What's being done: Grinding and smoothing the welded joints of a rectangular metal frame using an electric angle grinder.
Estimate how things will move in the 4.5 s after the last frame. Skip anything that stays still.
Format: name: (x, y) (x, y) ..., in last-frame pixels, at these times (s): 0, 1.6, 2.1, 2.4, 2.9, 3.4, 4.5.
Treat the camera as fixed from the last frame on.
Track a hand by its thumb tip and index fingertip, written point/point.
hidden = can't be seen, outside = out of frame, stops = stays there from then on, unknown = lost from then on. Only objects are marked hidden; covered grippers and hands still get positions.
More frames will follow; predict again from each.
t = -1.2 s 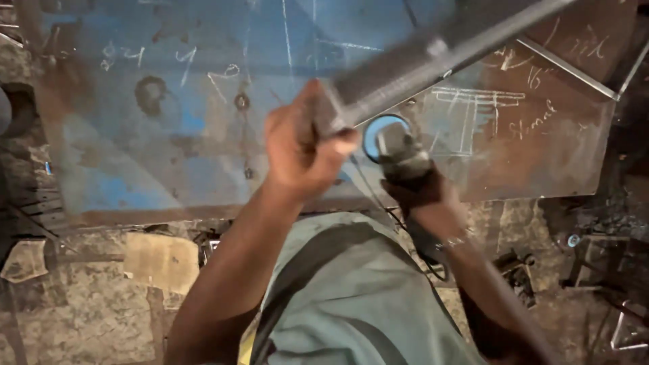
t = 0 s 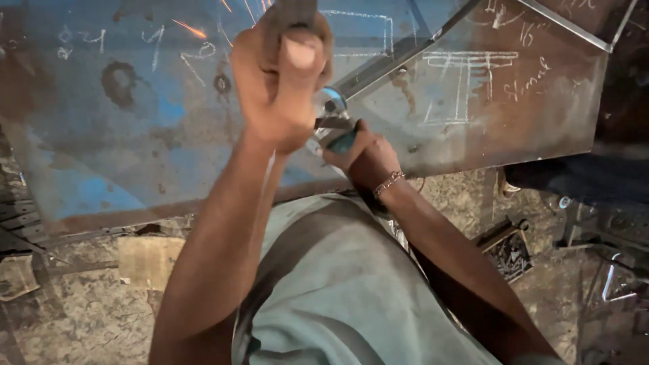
angle grinder with blue disc: (340, 134) (341, 139) (372, 120) (367, 126) (343, 127) (340, 121) (408, 141)
rectangular welded metal frame: (375, 51) hidden (462, 173) (462, 179) (457, 181) (455, 186) (276, 10)
right hand: (325, 150)/(356, 131) (330, 162)/(360, 143) (356, 148)/(382, 125) (354, 154)/(381, 131) (334, 157)/(360, 128) (332, 147)/(358, 116) (393, 156)/(409, 143)

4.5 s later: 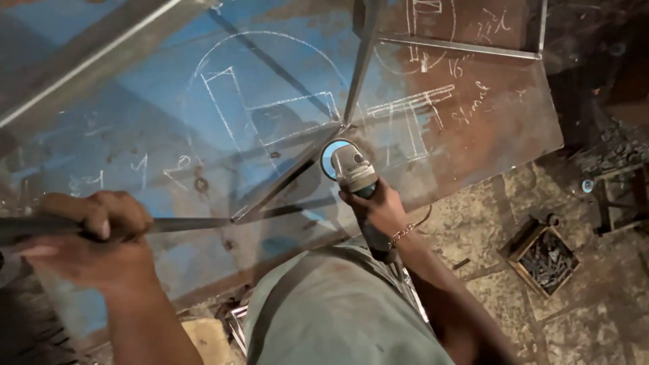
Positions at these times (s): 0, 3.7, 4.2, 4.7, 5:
angle grinder with blue disc: (357, 177) hidden hidden (444, 160) (428, 163)
rectangular welded metal frame: (193, 117) (224, 77) (175, 138) (199, 138) (216, 126)

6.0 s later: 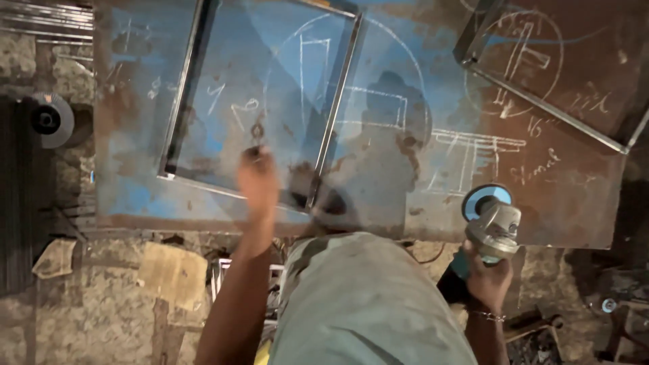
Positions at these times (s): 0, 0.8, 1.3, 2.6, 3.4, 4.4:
angle grinder with blue disc: (492, 234) (489, 222) (489, 225) (454, 201) (287, 177) (276, 167)
rectangular welded metal frame: (261, 91) (255, 89) (156, 143) (192, 167) (257, 118) (240, 120)
left hand: (266, 151)/(262, 149) (314, 84)/(305, 86) (129, 196)/(168, 188) (179, 246)/(201, 223) (176, 191)/(212, 171) (165, 172)/(201, 156)
right hand: (467, 243)/(477, 233) (464, 230)/(475, 223) (462, 238)/(468, 229) (438, 222)/(449, 205) (283, 205)/(310, 171) (264, 195)/(290, 159)

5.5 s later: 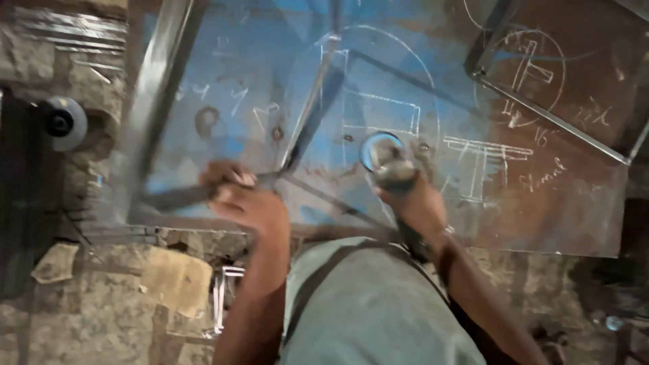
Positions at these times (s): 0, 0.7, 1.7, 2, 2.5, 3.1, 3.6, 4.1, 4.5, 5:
angle grinder with blue disc: (393, 172) (510, 209) (505, 245) (454, 225) (342, 180) (336, 180) (337, 165) stops
rectangular welded metal frame: (238, 96) (406, 22) (388, 55) (406, 98) (400, 119) (373, 105) (367, 102) (355, 103) (347, 106) (341, 105)
left hand: (217, 186)/(224, 175) (480, 105)/(473, 86) (246, 35)/(260, 67) (281, 125)/(295, 125) (306, 159)/(320, 135) (318, 123)/(324, 113) (311, 118)/(315, 102) (311, 112)/(312, 96) (309, 111)/(312, 108) (305, 112)/(308, 117)
right hand: (377, 191)/(401, 174) (489, 222)/(512, 219) (486, 257)/(495, 252) (438, 251)/(453, 239) (330, 197)/(358, 179) (316, 195)/(348, 179) (315, 181)/(343, 173) (317, 185)/(345, 167) (316, 184)/(343, 169) (324, 179)/(354, 164)

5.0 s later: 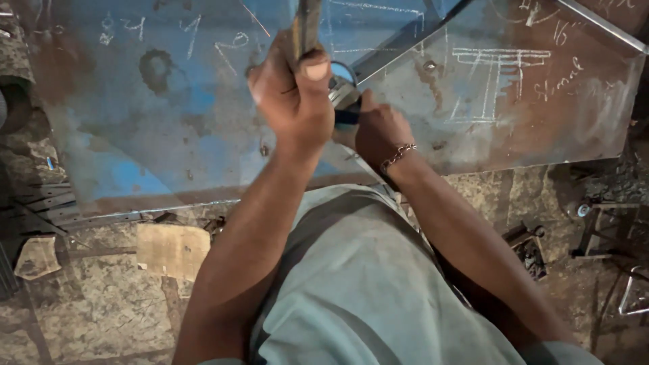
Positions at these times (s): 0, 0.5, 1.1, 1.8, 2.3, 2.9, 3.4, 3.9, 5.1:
angle grinder with blue disc: (345, 103) (344, 108) (354, 110) (480, 147) (510, 160) (484, 123) hidden hidden (496, 153)
rectangular welded metal frame: (365, 35) (356, 37) (335, 18) outside outside outside (138, 17) outside (217, 37)
left hand: (319, 55)/(317, 59) (312, 66)/(316, 70) (306, 85)/(319, 84) (233, 189)/(260, 150) (253, 175)/(264, 152) (356, 97)/(346, 93) (300, 150)/(291, 145) (107, 268)/(145, 257) outside
right hand: (333, 129)/(363, 104) (331, 136)/(356, 111) (343, 137)/(377, 120) (453, 170)/(459, 161) (487, 189)/(492, 168) (473, 155)/(473, 144) unknown

